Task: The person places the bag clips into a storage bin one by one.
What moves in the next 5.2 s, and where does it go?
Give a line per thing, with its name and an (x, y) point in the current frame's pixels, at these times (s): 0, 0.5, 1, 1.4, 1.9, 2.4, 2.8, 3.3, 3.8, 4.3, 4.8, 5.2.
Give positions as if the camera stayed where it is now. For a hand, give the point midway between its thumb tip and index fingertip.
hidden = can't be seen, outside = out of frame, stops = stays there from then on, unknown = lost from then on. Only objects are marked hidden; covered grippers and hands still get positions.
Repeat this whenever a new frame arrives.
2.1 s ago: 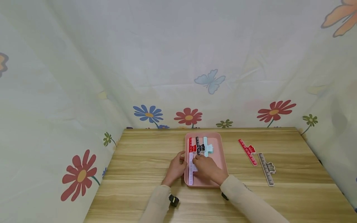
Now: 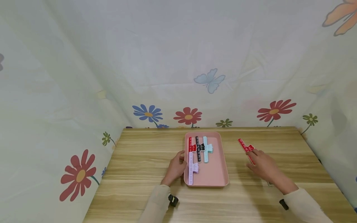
gray translucent bag clip: (267, 168) (267, 168) (267, 168) (267, 168) (266, 168) (266, 167) (265, 164) (257, 158) (240, 152) (224, 152) (213, 154) (208, 157)
right hand: (241, 158) (258, 159) (264, 163) (262, 165) (262, 164) (262, 163) (262, 161) (253, 156) (237, 150) (222, 149) (211, 151) (206, 154)

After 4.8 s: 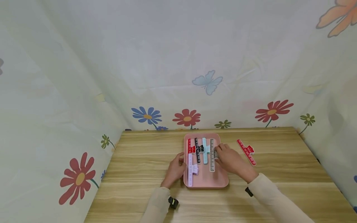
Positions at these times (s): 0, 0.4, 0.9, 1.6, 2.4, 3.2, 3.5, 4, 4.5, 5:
gray translucent bag clip: (213, 155) (207, 158) (203, 164) (200, 168) stops
right hand: (211, 152) (206, 155) (201, 161) (198, 165) (203, 157) (227, 149) (233, 148) (240, 147) stops

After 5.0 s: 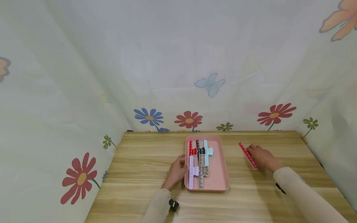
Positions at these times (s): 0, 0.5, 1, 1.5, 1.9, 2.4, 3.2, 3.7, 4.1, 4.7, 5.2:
large red bag clip: (249, 155) (249, 156) (247, 154) (240, 155) (235, 156) (228, 159) (213, 165) (212, 169) stops
right hand: (243, 151) (244, 152) (242, 151) (237, 152) (233, 153) (225, 156) (210, 161) (209, 165) (207, 166) (207, 163) (208, 158)

